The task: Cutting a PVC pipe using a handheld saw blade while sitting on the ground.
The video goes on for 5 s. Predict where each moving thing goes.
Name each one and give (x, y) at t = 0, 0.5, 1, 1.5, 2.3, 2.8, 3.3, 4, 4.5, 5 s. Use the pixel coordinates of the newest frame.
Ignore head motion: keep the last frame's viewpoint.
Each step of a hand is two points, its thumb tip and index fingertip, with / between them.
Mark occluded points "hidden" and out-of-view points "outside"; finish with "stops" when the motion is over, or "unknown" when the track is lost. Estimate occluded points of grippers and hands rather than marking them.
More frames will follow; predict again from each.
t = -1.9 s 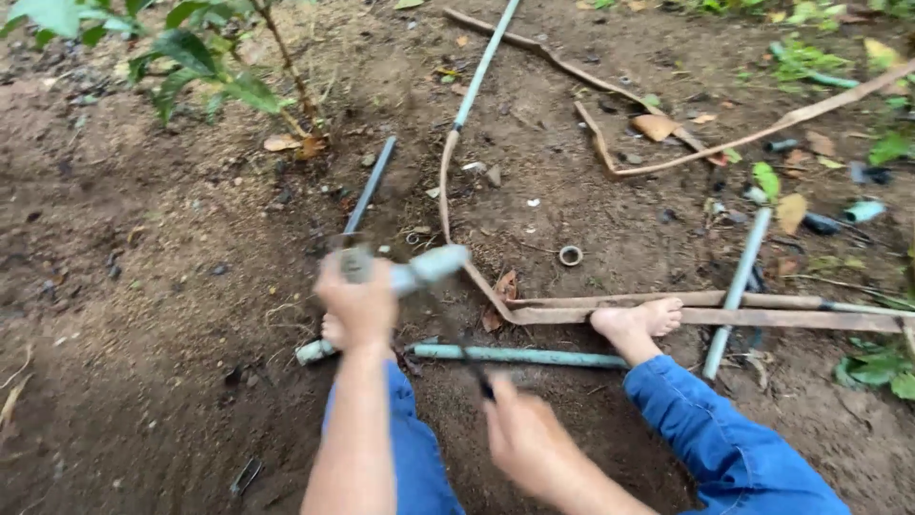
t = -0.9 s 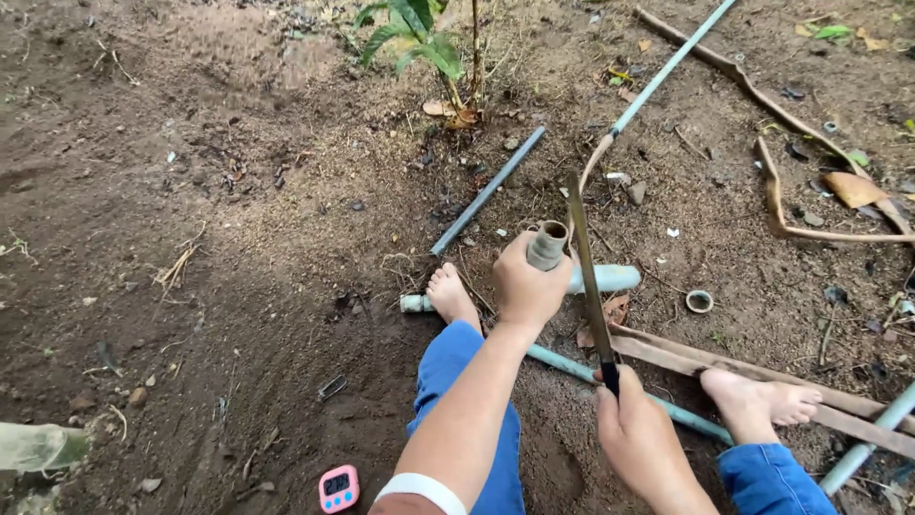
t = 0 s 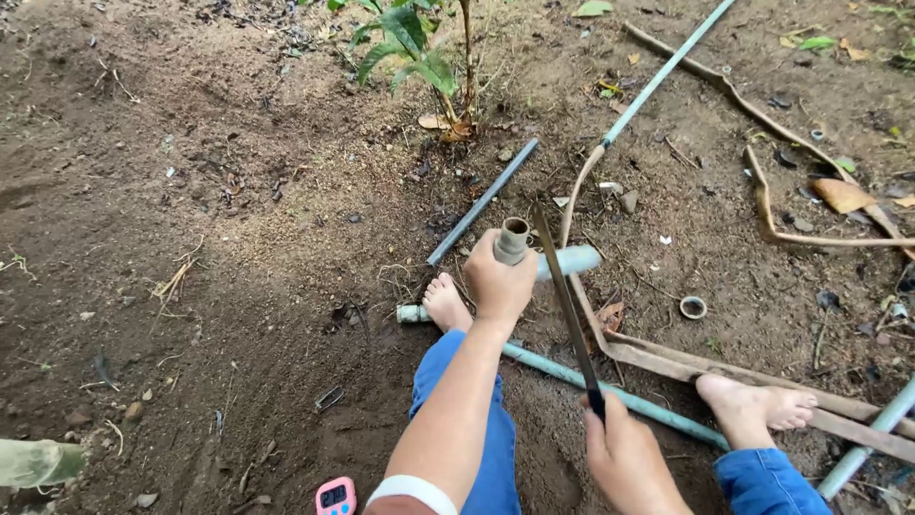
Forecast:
grey PVC pipe with elbow fitting: (540, 266) (565, 292) (544, 269) (565, 282) (533, 271) (532, 269) (558, 277) (589, 302) (554, 278) (536, 267)
saw blade with black handle: (569, 312) (582, 306) (572, 316) (583, 308) (574, 331) (574, 330) (581, 302) (598, 276) (577, 299) (569, 320)
left hand: (527, 252)/(523, 247) (546, 261)/(542, 262) (527, 251)/(522, 244) (551, 258)/(543, 264) (517, 250)/(507, 240) (516, 249)/(508, 242) (542, 256)/(534, 250) (570, 270)/(566, 275) (539, 256)/(531, 248) (520, 249)/(511, 242)
right hand: (589, 424)/(587, 405) (593, 409)/(591, 395) (594, 430)/(589, 411) (592, 414)/(588, 401) (596, 438)/(597, 415) (596, 440)/(598, 414) (605, 416)/(617, 357) (621, 402)/(632, 346) (606, 423)/(616, 364) (595, 431)/(605, 375)

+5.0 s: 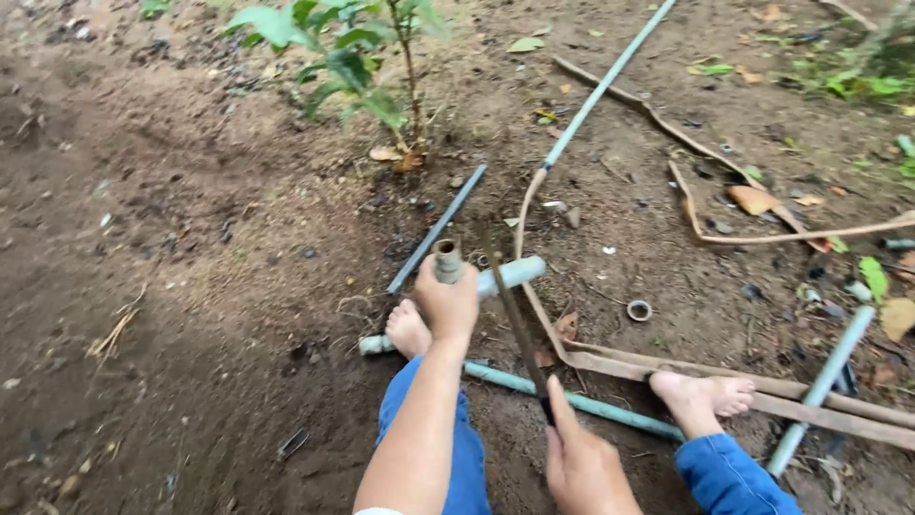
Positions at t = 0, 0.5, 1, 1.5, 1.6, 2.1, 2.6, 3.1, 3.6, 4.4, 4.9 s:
grey PVC pipe with elbow fitting: (483, 285) (473, 286) (508, 295) (500, 286) (501, 285) (502, 287) (498, 296) (510, 306) (532, 305) (511, 290) (489, 286)
saw blade with black handle: (519, 332) (509, 339) (531, 309) (531, 311) (533, 309) (535, 308) (535, 317) (545, 322) (546, 320) (531, 299) (517, 321)
left hand: (467, 269)/(457, 263) (454, 267)/(447, 261) (490, 278)/(479, 264) (483, 271)/(475, 271) (486, 269)/(477, 267) (485, 267)/(474, 270) (483, 277)/(477, 278) (492, 283)/(487, 288) (508, 291)/(496, 277) (494, 275)/(491, 274) (474, 268)/(470, 266)
right hand: (554, 437)/(557, 381) (549, 452)/(551, 393) (576, 431)/(576, 377) (568, 433)/(571, 381) (568, 427)/(571, 382) (571, 416)/(567, 402) (573, 418)/(569, 397) (572, 417)/(573, 401) (561, 399)/(566, 381) (556, 405)/(557, 392) (551, 426)/(550, 413)

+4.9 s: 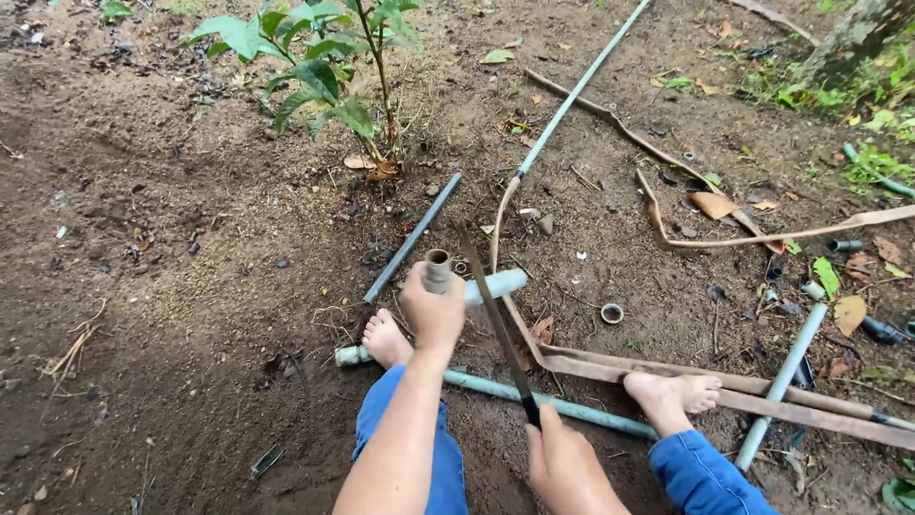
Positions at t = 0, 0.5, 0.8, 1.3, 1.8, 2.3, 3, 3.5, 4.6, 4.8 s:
grey PVC pipe with elbow fitting: (470, 292) (479, 295) (518, 325) (488, 297) (479, 290) (483, 287) (481, 301) (480, 299) (476, 302) (486, 308)
saw blade with black handle: (499, 326) (506, 324) (526, 301) (510, 319) (510, 325) (515, 319) (542, 299) (530, 312) (509, 310) (516, 300)
left hand: (456, 273)/(451, 272) (463, 283)/(463, 281) (506, 300)/(501, 302) (475, 279)/(469, 270) (458, 274)/(454, 273) (472, 281)/(469, 279) (462, 283)/(456, 282) (466, 282)/(455, 273) (465, 278)/(457, 273) (477, 284)/(465, 276)
right hand: (533, 430)/(533, 417) (535, 422)/(536, 411) (544, 402)/(542, 381) (540, 421)/(542, 407) (541, 434)/(540, 414) (549, 424)/(547, 407) (563, 420)/(559, 398) (556, 438)/(548, 417) (546, 426)/(543, 410) (547, 410)/(545, 403)

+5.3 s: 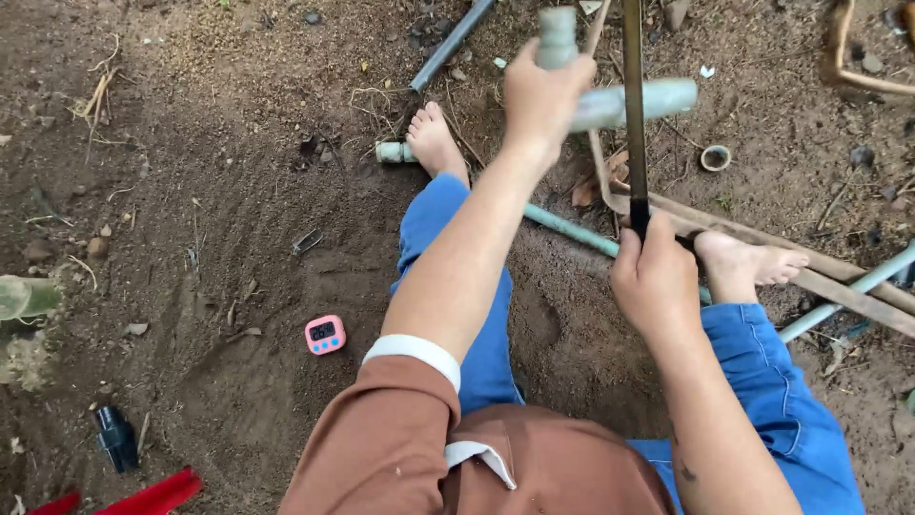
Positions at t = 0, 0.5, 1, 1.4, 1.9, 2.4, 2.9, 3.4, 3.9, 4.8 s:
grey PVC pipe with elbow fitting: (589, 109) (562, 95) (564, 93) (563, 101) (575, 106) (586, 122) (573, 93) (580, 114) (550, 86) (610, 144)
saw blade with black handle: (635, 107) (623, 127) (609, 138) (539, 127) (671, 113) (633, 83) (613, 95) (618, 93) (587, 162) (648, 116)
left hand: (585, 69)/(572, 46) (560, 53)/(557, 47) (561, 50)/(559, 44) (560, 50)/(558, 54) (579, 60)/(573, 52) (598, 81)/(588, 60) (571, 63)/(557, 40) (573, 79)/(566, 61) (547, 19)/(538, 37) (604, 100)/(598, 80)
right hand: (629, 242)/(638, 230) (619, 263)/(622, 245) (546, 276)/(574, 237) (493, 275)/(524, 233) (599, 260)/(606, 237) (610, 234)/(609, 221) (605, 244)/(604, 235) (604, 248)/(617, 240) (587, 266)/(600, 254) (616, 249)/(644, 209)

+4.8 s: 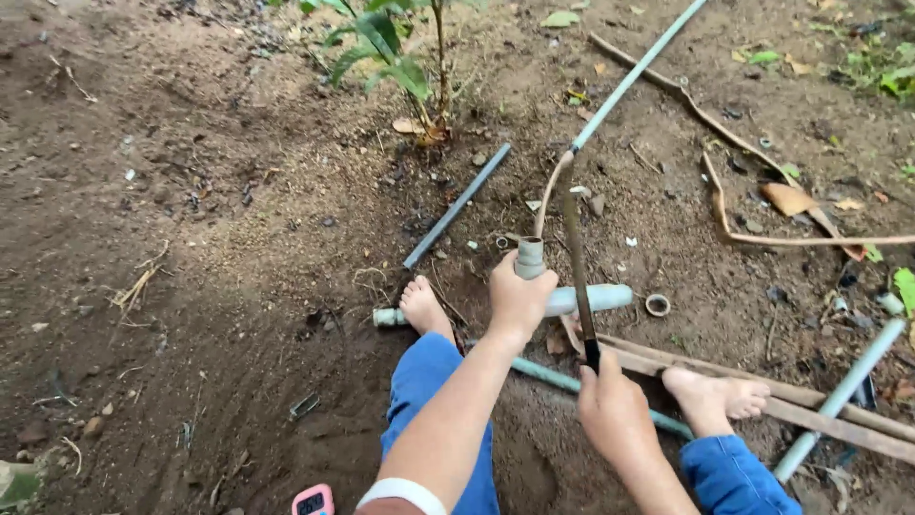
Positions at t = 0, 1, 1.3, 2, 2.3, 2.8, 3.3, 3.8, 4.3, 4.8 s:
grey PVC pipe with elbow fitting: (556, 300) (523, 274) (550, 291) (554, 296) (528, 283) (531, 291) (524, 282) (503, 269) (552, 308) (545, 295)
saw blade with black handle: (580, 279) (558, 300) (575, 282) (581, 288) (557, 296) (557, 295) (551, 289) (539, 306) (570, 288) (566, 291)
left hand: (544, 271)/(537, 259) (512, 254)/(506, 239) (533, 258)/(526, 250) (532, 252)/(533, 249) (516, 259)/(512, 252) (514, 249)/(510, 247) (511, 261)/(503, 246) (499, 251)/(490, 238) (539, 274)/(531, 258) (529, 273)/(521, 254)
right hand: (584, 385)/(598, 349) (574, 408)/(572, 394) (582, 394)/(581, 389) (584, 396)/(587, 388) (572, 406)/(579, 388) (571, 395)/(575, 382) (564, 392)/(568, 384) (563, 410)/(562, 399) (576, 396)/(583, 383) (573, 403)/(576, 391)

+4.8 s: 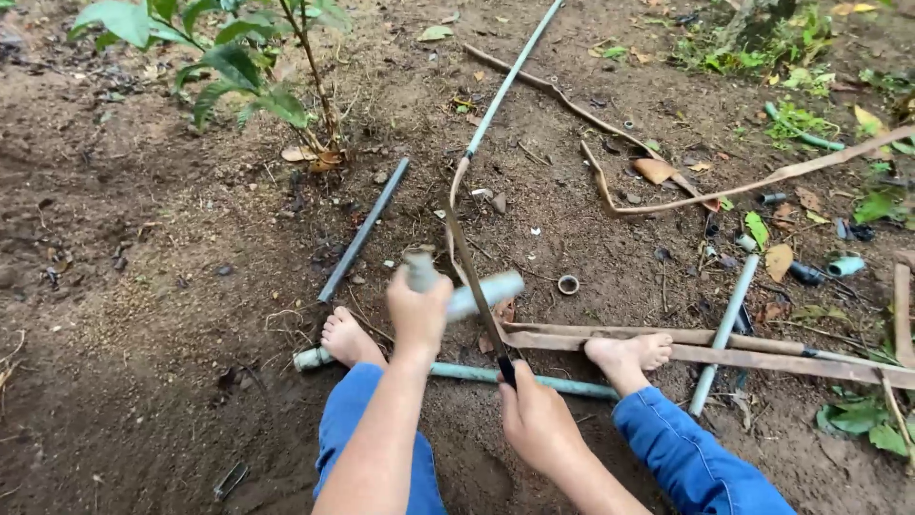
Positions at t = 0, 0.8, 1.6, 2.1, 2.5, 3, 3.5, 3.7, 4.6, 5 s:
grey PVC pipe with elbow fitting: (459, 302) (423, 291) (419, 278) (436, 287) (424, 284) (476, 312) (447, 293) (458, 303) (440, 290) (432, 291)
saw blade with black handle: (478, 293) (466, 321) (467, 309) (476, 309) (472, 306) (494, 285) (485, 325) (490, 315) (477, 315) (474, 323)
left hand: (439, 283)/(428, 267) (417, 271)/(407, 261) (406, 263)/(397, 252) (422, 270)/(413, 261) (409, 262)/(405, 256) (466, 294)/(460, 274) (436, 278)/(427, 263) (441, 280)/(435, 263) (424, 274)/(416, 265) (424, 274)/(414, 262)
right hand: (504, 400)/(505, 387) (508, 423)/(506, 411) (509, 415)/(508, 394) (514, 414)/(516, 396) (516, 417)/(515, 389) (520, 395)/(521, 367) (516, 417)/(518, 406) (514, 412)/(517, 395) (509, 415)/(506, 398) (513, 427)/(514, 405)

